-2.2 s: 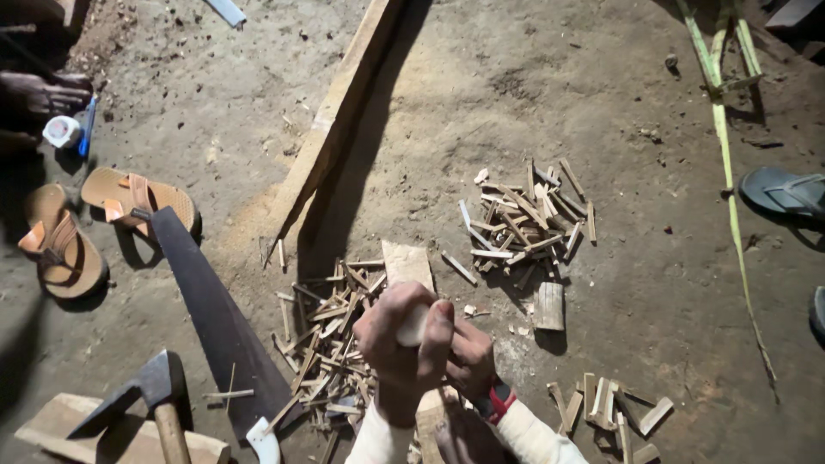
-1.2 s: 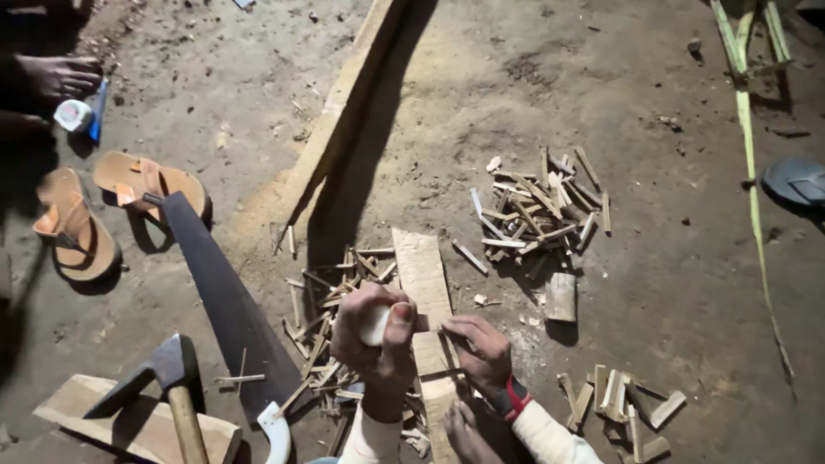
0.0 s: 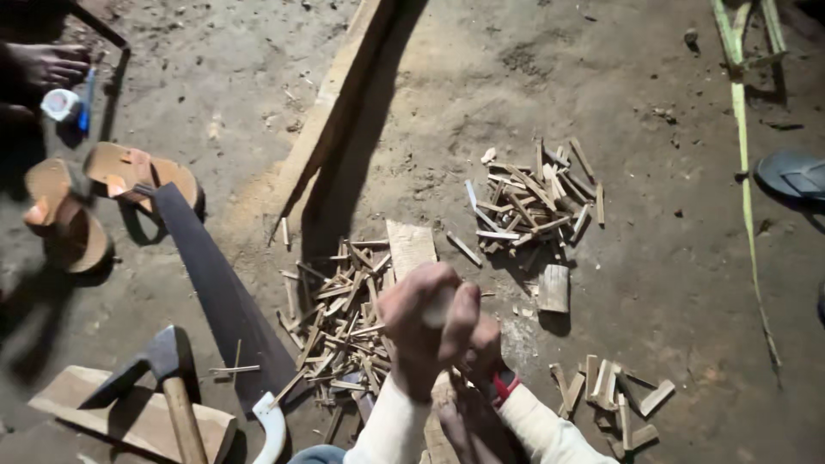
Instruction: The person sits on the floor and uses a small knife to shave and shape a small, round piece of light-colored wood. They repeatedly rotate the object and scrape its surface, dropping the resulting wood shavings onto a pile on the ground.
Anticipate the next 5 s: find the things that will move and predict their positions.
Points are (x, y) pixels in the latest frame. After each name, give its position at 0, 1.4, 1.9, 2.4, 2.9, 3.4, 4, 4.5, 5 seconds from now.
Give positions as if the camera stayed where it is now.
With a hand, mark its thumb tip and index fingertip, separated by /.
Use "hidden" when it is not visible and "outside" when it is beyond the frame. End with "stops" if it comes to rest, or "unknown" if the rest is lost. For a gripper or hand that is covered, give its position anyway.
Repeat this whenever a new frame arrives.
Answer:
chisel with pale round handle: (437, 311) (392, 373) (372, 378) (378, 398) (382, 414) (383, 410) (373, 413) (421, 385) (411, 358)
short bamboo chunk: (554, 287) (554, 287) (554, 287) (553, 298) hidden hidden hidden (560, 326) (548, 324)
left hand: (464, 286)/(456, 278) (398, 370)/(400, 367) (394, 336)/(362, 341) (413, 345)/(380, 346) (409, 352)/(378, 357) (416, 351)/(385, 356) (412, 346)/(369, 357) (433, 351)/(403, 349) (407, 333)/(437, 335)
right hand: (439, 327)/(437, 308) (544, 229)/(548, 216) (540, 269)/(571, 225) (528, 258)/(552, 216) (548, 275)/(567, 237) (551, 274)/(563, 244) (525, 278)/(531, 256) (568, 318)/(567, 300) (551, 332)/(575, 281)

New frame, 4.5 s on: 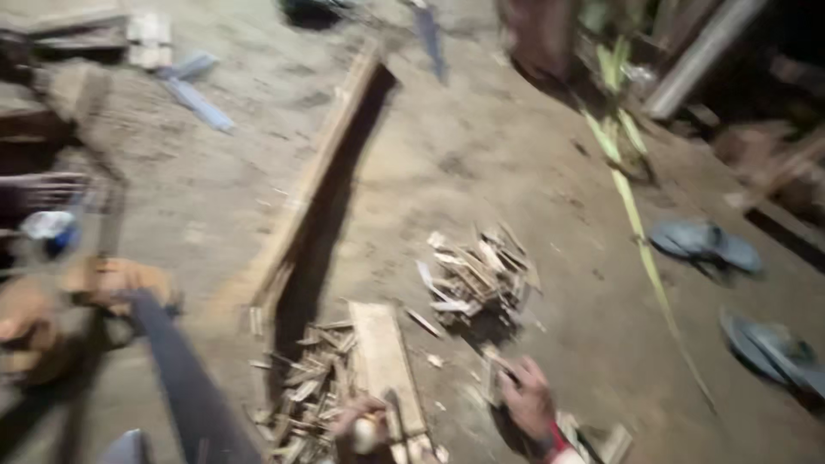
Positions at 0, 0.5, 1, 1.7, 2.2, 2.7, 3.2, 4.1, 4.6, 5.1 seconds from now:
chisel with pale round handle: (371, 425) (370, 422) (368, 418) (369, 414) (361, 414) (350, 369) (375, 358) (384, 360) (386, 369) (380, 372)
short bamboo chunk: (498, 376) (490, 380) (465, 386) (468, 375) stops
split bamboo strip: hidden hidden hidden hidden (480, 377) (424, 370) hidden hidden hidden hidden
left hand: (380, 395)/(355, 394) (365, 397)/(394, 399) (366, 399)/(389, 394) (376, 403)/(350, 392) (375, 415)/(374, 398) (358, 364)/(356, 348) (385, 347)/(394, 346) (390, 359)/(394, 344) (395, 369)/(396, 350) (405, 371)/(398, 369)
right hand: (503, 368)/(500, 353) (494, 386)/(506, 337) (469, 391)/(491, 340) (539, 323)/(560, 291) (487, 370)/(488, 351) (421, 378)/(422, 362) (402, 381)/(402, 365) (406, 374)/(406, 363) (405, 375)/(407, 363) (396, 381)/(398, 367)

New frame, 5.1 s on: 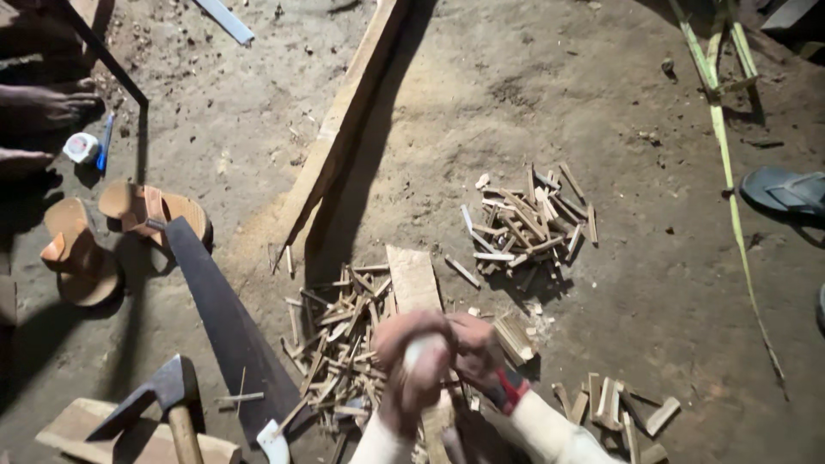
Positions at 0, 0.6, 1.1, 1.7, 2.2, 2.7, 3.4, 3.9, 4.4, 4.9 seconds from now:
chisel with pale round handle: (421, 354) (428, 362) (408, 338) (427, 367) (345, 361) (366, 331) (395, 310) (413, 313) (443, 315) (420, 338)
left hand: (454, 356)/(444, 353) (434, 366)/(424, 330) (415, 341)/(420, 320) (439, 363)/(437, 339) (362, 377)/(334, 345) (395, 316)/(353, 309) (430, 293)/(395, 278) (451, 299)/(424, 288) (484, 303)/(457, 284) (453, 326)/(432, 312)
right hand: (435, 345)/(437, 328) (439, 347)/(437, 326) (432, 347)/(429, 325) (427, 362)/(425, 335) (450, 336)/(426, 311) (447, 330)/(436, 310) (445, 343)/(438, 328) (448, 348)/(443, 333) (452, 347)/(451, 333) (454, 338)/(449, 321)

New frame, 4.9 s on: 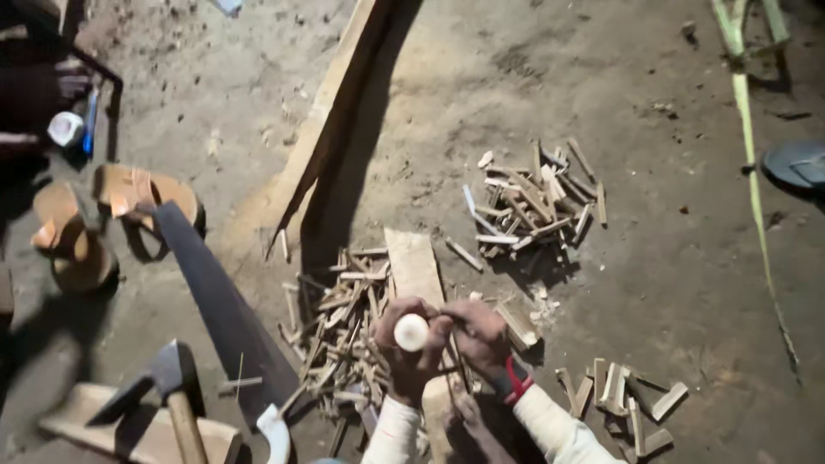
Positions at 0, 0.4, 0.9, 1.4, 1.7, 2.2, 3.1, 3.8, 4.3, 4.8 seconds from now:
chisel with pale round handle: (412, 333) (368, 326) (383, 300) (387, 297) (394, 297) (405, 312) (397, 333) (385, 381) (385, 388) (377, 379)
split bamboo strip: (445, 318) (438, 309) (444, 320) hidden hidden hidden (438, 315) (585, 228) stops
left hand: (449, 319)/(426, 304) (403, 303)/(380, 300) (425, 278)/(400, 277) (429, 279)/(406, 276) (436, 279)/(412, 274) (449, 290)/(424, 276) (431, 314)/(414, 311) (398, 362)/(388, 361) (400, 370)/(388, 368) (392, 362)/(382, 363)
right hand: (452, 328)/(447, 310) (434, 314)/(433, 297) (439, 320)/(433, 302) (438, 330)/(433, 312) (440, 327)/(434, 313) (438, 335)/(441, 325) (449, 320)/(449, 303) (561, 300)/(565, 289) (612, 375)/(623, 361) (606, 365)/(616, 358)

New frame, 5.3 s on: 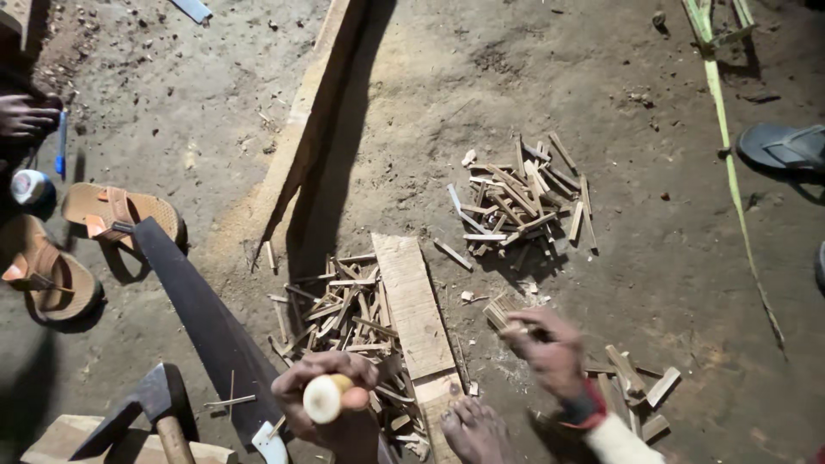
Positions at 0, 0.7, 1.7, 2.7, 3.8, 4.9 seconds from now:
chisel with pale round handle: (330, 396) (378, 335) (410, 351) (420, 356) (409, 359) (406, 358)
small bamboo piece: (518, 330) (430, 325) hidden hidden hidden hidden
left hand: (315, 380)/(316, 365) (390, 325)/(402, 311) (427, 346)/(435, 331) (437, 349)/(448, 340) (429, 352)/(436, 336) (424, 354)/(426, 334)
right hand: (507, 330)/(510, 313) (423, 328)/(418, 310) (419, 335)/(423, 322) (493, 318)/(483, 333) (417, 335)/(413, 320) (425, 344)/(414, 325)

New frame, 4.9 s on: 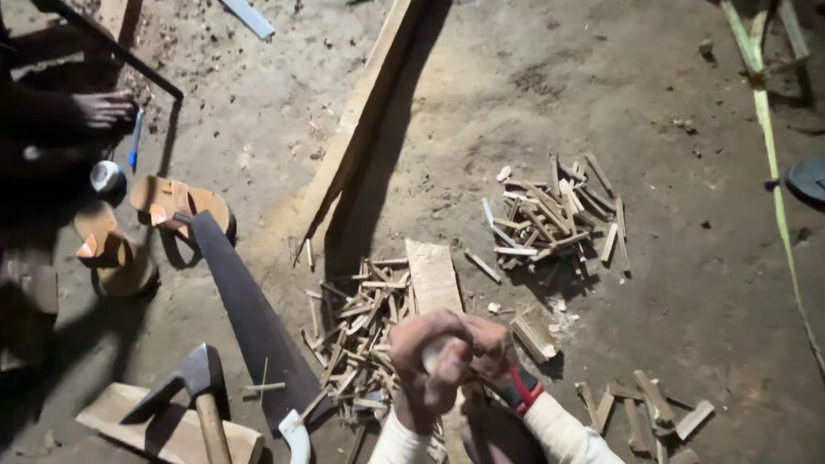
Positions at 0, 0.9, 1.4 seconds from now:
chisel with pale round handle: (441, 353) (352, 329) (401, 304)
left hand: (458, 350)/(461, 332) (370, 321)/(347, 310) (419, 304)/(401, 275)
right hand: (452, 349)/(443, 330) (472, 334)/(448, 315) (465, 336)/(456, 322)

